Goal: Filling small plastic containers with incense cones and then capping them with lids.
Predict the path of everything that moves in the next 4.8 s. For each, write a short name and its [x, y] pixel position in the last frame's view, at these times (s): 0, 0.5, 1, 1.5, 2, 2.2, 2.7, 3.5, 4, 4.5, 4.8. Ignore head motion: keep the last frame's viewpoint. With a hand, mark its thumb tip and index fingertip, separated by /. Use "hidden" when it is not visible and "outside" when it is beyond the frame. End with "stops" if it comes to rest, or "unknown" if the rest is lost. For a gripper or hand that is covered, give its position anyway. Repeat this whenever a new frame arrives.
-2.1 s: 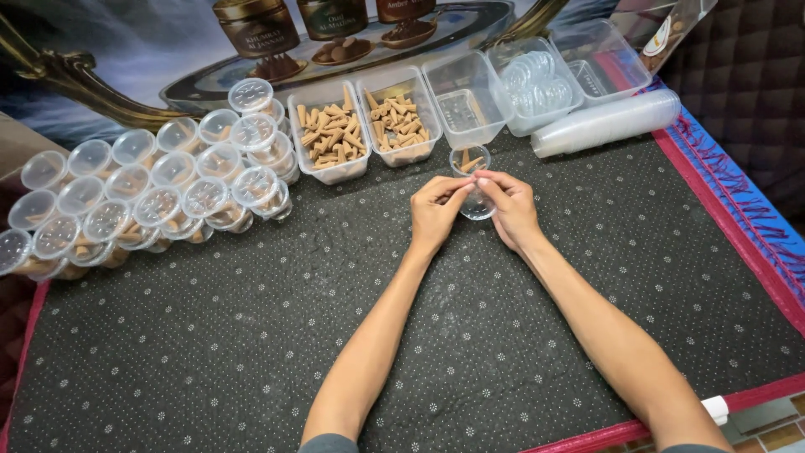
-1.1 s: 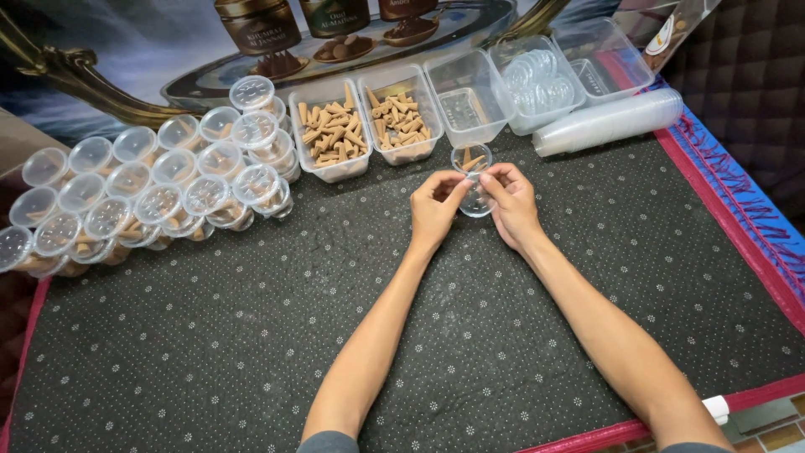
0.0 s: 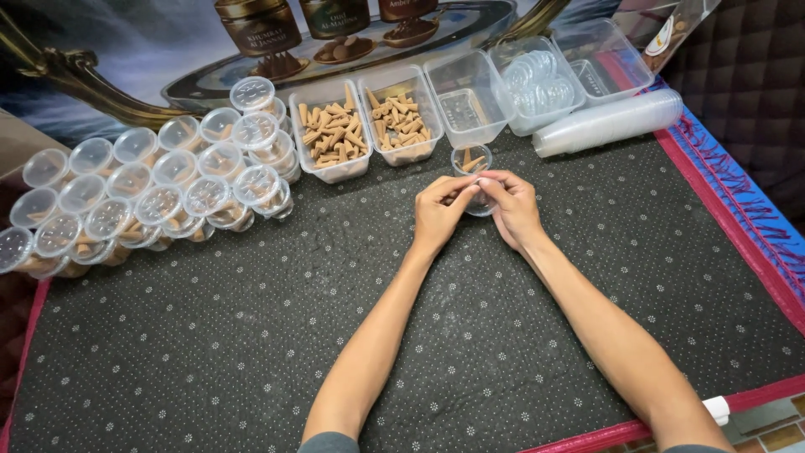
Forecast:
left hand: [481, 186]/[478, 173] [474, 182]/[472, 173] [474, 180]/[471, 173] [473, 182]/[469, 172] [471, 185]/[468, 170] [462, 177]/[460, 169] [469, 180]/[466, 169] stops

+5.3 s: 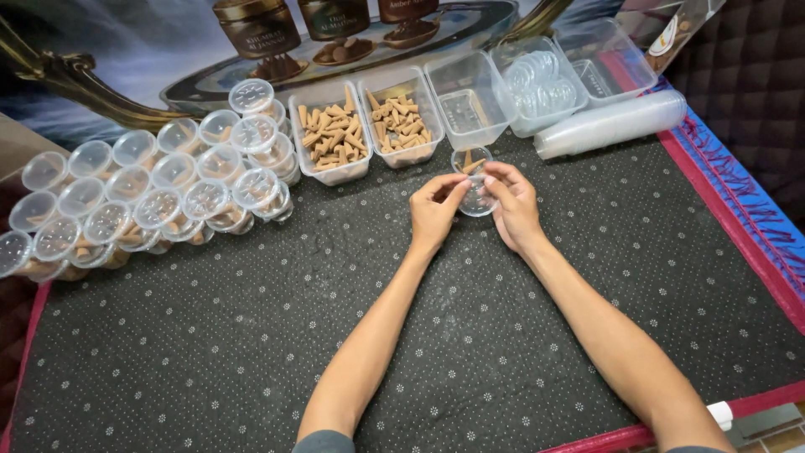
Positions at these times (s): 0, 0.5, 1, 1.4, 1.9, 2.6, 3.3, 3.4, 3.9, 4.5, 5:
small clear plastic cup with incense cones: [472, 160] [472, 160] [472, 160] [472, 160] [472, 160] [472, 160] [472, 160] [472, 160] [472, 160] [471, 171] [468, 180]
round clear plastic lid: [475, 195] [476, 195] [475, 196] [478, 199] [478, 198] [478, 199] [480, 197] [476, 194] [484, 192] [510, 163] [483, 174]
right hand: [485, 177]/[485, 165] [482, 178]/[485, 171] [480, 179]/[483, 171] [482, 181]/[479, 171] [486, 177]/[478, 166] [482, 180]/[479, 172] [484, 179]/[481, 169] [482, 177]/[484, 170] [488, 174]/[488, 167] [523, 157]/[516, 141] [479, 185]/[472, 161]

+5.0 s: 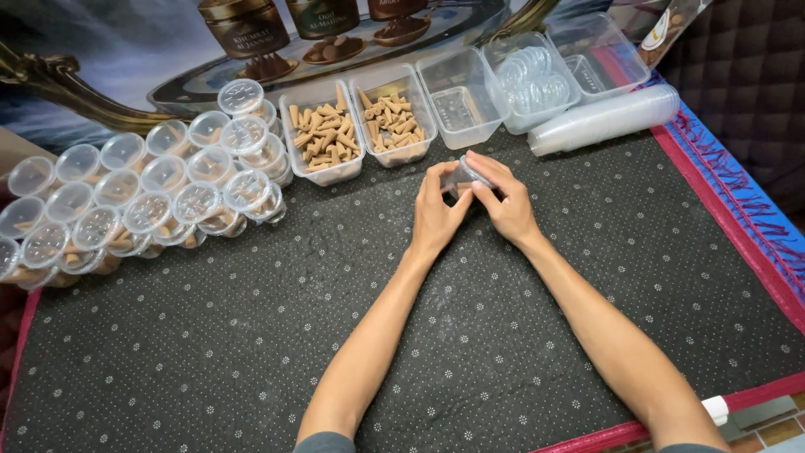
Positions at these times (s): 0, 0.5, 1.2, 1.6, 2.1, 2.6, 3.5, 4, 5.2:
round clear plastic lid: [477, 171] [468, 167] [465, 178] stops
left hand: [473, 192]/[454, 169] [462, 179]/[442, 161] [464, 182]/[456, 154] [447, 170]/[448, 156] [447, 170]/[442, 158] [468, 187]/[455, 152] [448, 169]/[445, 160] [453, 172]/[444, 153] [467, 182]/[455, 154]
right hand: [473, 183]/[465, 159] [484, 174]/[470, 156] [459, 195]/[470, 157] [462, 190]/[470, 165] [466, 186]/[473, 169] [456, 197]/[466, 165] [460, 191]/[471, 170] [465, 188]/[471, 168] [459, 195]/[468, 160]

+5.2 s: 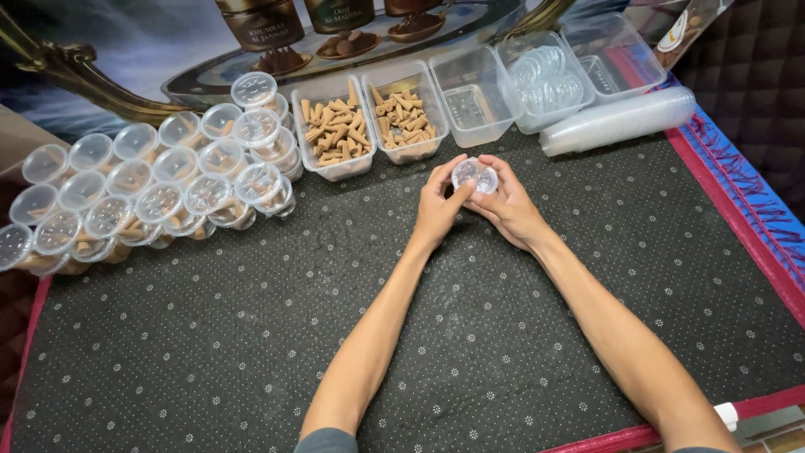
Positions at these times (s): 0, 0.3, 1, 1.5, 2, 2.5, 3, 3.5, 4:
left hand: [476, 182]/[464, 154] [456, 169]/[453, 157] [459, 169]/[456, 159] [452, 167]/[449, 158] [455, 169]/[448, 162] [471, 178]/[460, 152] [475, 183]/[468, 158] [461, 169]/[466, 159] [456, 168]/[457, 162]

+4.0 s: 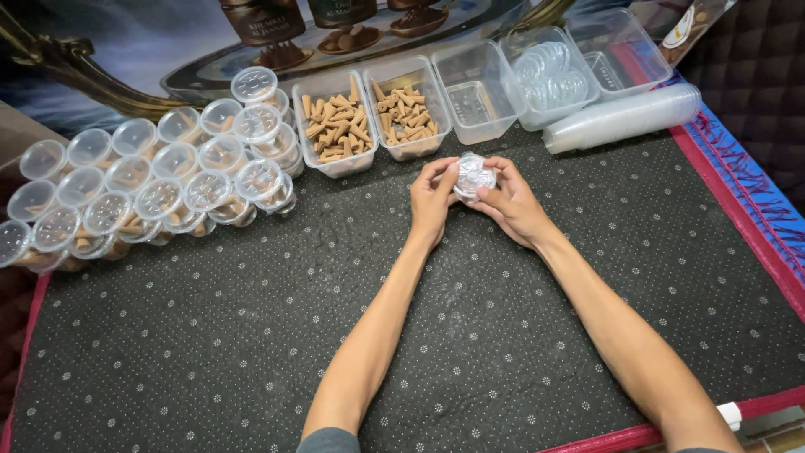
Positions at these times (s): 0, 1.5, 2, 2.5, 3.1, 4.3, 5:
small clear plastic cup with incense cones: [473, 182] [369, 165] [244, 169] stops
round clear plastic lid: [474, 176] [368, 156] [239, 161] [242, 162] stops
small empty clear plastic cup: hidden hidden hidden hidden hidden [555, 143] [427, 177]
left hand: [459, 164]/[459, 159] [363, 187]/[347, 139] [237, 186]/[207, 151] [240, 186]/[209, 154] [505, 165]/[500, 147] [558, 156]/[543, 131] [425, 203]/[409, 157]
right hand: [472, 190]/[483, 163] [373, 183]/[384, 136] [242, 183]/[252, 141] [249, 183]/[254, 139] [500, 160]/[492, 154] [585, 150]/[592, 129] [516, 146]/[509, 134]

